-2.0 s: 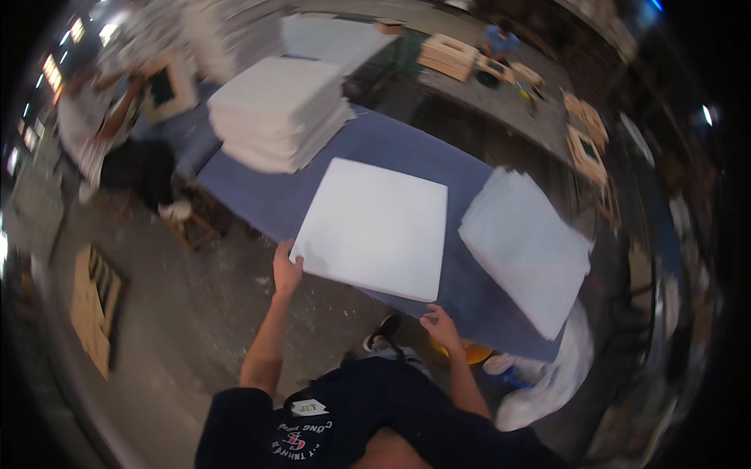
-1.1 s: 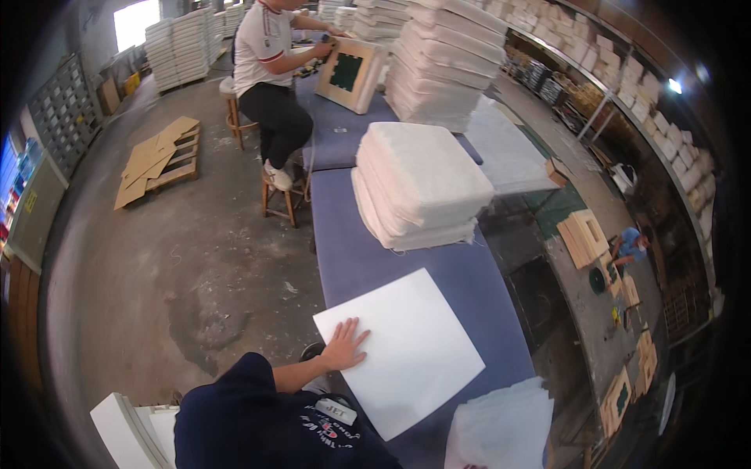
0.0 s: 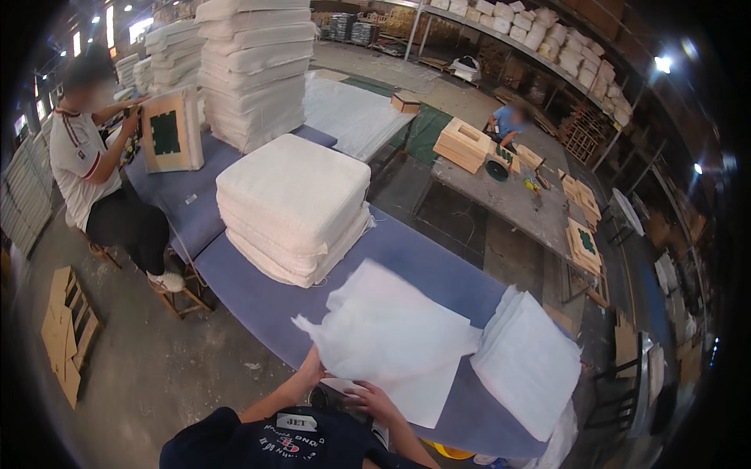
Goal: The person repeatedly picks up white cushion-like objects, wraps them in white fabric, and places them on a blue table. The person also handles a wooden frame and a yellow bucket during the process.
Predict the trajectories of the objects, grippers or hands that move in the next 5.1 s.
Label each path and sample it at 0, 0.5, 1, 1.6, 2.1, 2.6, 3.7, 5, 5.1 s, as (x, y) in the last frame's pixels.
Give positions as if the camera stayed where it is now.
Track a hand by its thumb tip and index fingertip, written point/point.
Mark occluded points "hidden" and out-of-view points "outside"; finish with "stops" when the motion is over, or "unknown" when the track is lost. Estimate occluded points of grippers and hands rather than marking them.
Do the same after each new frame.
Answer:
white batting sheet: (387, 328) (389, 343) (385, 341) (393, 346) (395, 359) (425, 334) (395, 366) (411, 369) (409, 367)
left hand: (319, 335)/(336, 343) (316, 347)/(305, 337) (305, 368)/(299, 360) (306, 372)/(298, 363) (309, 341)/(306, 339) (311, 262)/(308, 242) (282, 369)/(279, 360) (335, 409)/(337, 404) (331, 398)/(333, 394)
right hand: (359, 389)/(353, 385) (460, 363)/(460, 361) (424, 350)/(433, 330) (443, 406)/(444, 401) (425, 421)/(430, 420) (517, 364)/(521, 359) (431, 438)/(439, 437) (380, 403)/(377, 400) (378, 402)/(375, 399)

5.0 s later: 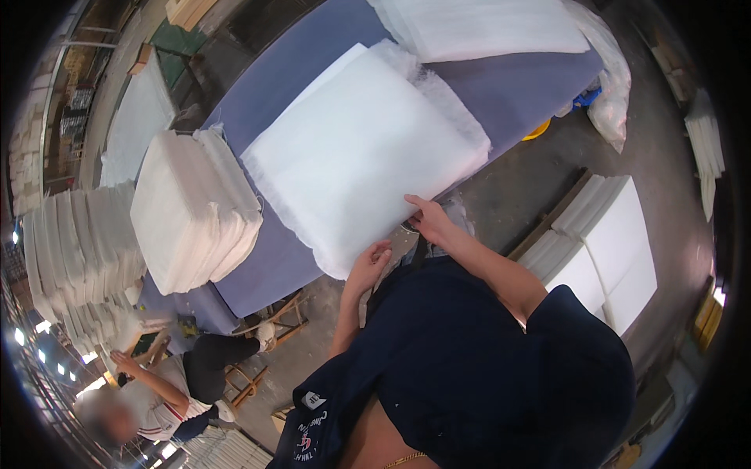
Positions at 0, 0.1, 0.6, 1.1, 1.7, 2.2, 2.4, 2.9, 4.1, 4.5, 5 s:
white batting sheet: (364, 158) (364, 158) (356, 161) (371, 159) (365, 157) (347, 146) (352, 154) (358, 156) (355, 162) (364, 147) (353, 158)
left hand: (389, 252)/(389, 242) (375, 250)/(375, 240) (271, 189)/(262, 182) (280, 143)/(265, 135) (258, 137)/(256, 150) (284, 189)/(266, 182) (301, 192)/(285, 181) (323, 228)/(303, 221) (330, 253)/(343, 254) (419, 254)/(422, 260) (520, 145)/(518, 151)
right hand: (408, 196)/(406, 194) (406, 198)/(405, 196) (395, 114)/(392, 98) (371, 71)/(366, 57) (352, 52)/(363, 48) (385, 60)/(380, 44) (401, 89)/(398, 72) (443, 104)/(452, 91) (477, 141)/(473, 140) (483, 167)/(481, 167) (620, 258)/(617, 257)

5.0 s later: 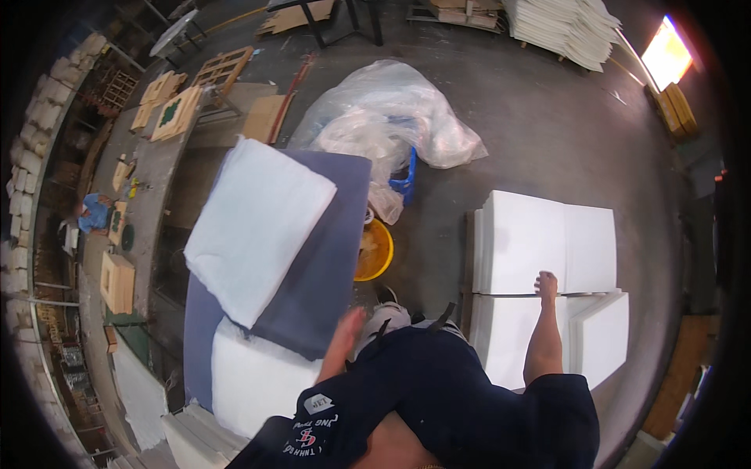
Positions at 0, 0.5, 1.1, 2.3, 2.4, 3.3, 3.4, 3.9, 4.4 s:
cream fabric cushion cover: hidden hidden hidden (400, 148) (408, 143) (407, 400) (410, 404) (366, 435) (365, 468)
left hand: (355, 312)/(361, 312) (371, 168)/(370, 167) (369, 163)/(359, 160) (378, 148)/(373, 152) (394, 143)/(395, 149) (421, 394)/(426, 374) (426, 397)/(423, 370) (379, 446)/(377, 436) (349, 466)/(350, 452)
right hand: (536, 271)/(535, 272) (485, 229)/(484, 233) (419, 178)/(417, 175) (376, 129)/(381, 139) (360, 123)/(367, 141) (382, 392)/(387, 386) (389, 405)/(393, 399) (369, 453)/(368, 451) (341, 464)/(338, 457)

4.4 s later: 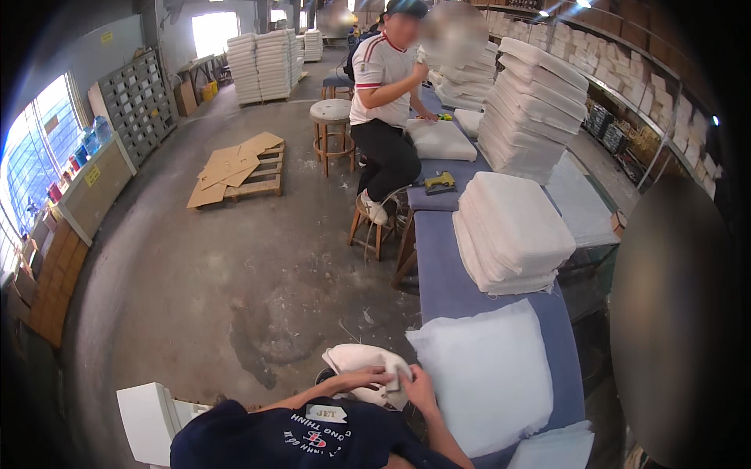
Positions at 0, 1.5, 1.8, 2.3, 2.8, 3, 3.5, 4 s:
cream fabric cushion cover: (367, 369) (334, 340) (329, 324) (312, 323) (316, 285) (322, 283) (324, 285) (334, 299)
left hand: (389, 379)/(389, 379) (345, 326)/(350, 335) (341, 332)/(349, 334) (327, 304)/(335, 306) (312, 271)/(327, 270) (321, 275)/(337, 274) (297, 248)/(314, 247) (315, 270)/(332, 272)
right hand: (398, 374)/(402, 375) (356, 337)/(360, 337) (348, 341)/(351, 339) (331, 356)/(332, 353) (291, 353)/(294, 344) (291, 340)/(302, 325) (338, 324)/(357, 309) (332, 322)/(345, 316)

